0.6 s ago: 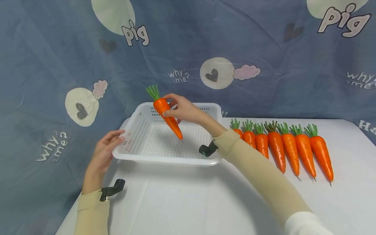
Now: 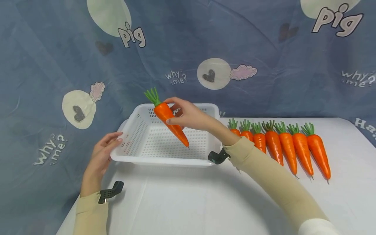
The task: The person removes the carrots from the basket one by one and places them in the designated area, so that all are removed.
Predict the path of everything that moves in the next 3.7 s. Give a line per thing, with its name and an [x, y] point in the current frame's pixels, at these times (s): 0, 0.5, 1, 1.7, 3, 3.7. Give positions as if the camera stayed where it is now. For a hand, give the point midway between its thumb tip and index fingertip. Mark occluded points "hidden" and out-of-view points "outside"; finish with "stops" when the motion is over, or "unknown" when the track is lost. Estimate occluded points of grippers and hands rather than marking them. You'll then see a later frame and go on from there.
large orange carrot with green top: [170, 122] [182, 123] [199, 129] [222, 136] [282, 149] [307, 153]
right hand: [160, 113] [172, 113] [191, 116] [214, 123] [273, 134] [296, 137]

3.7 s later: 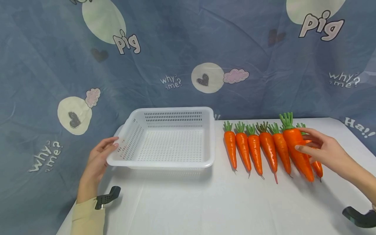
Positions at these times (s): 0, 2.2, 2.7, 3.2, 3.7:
large orange carrot with green top: [298, 152] hidden hidden [327, 153] [327, 153]

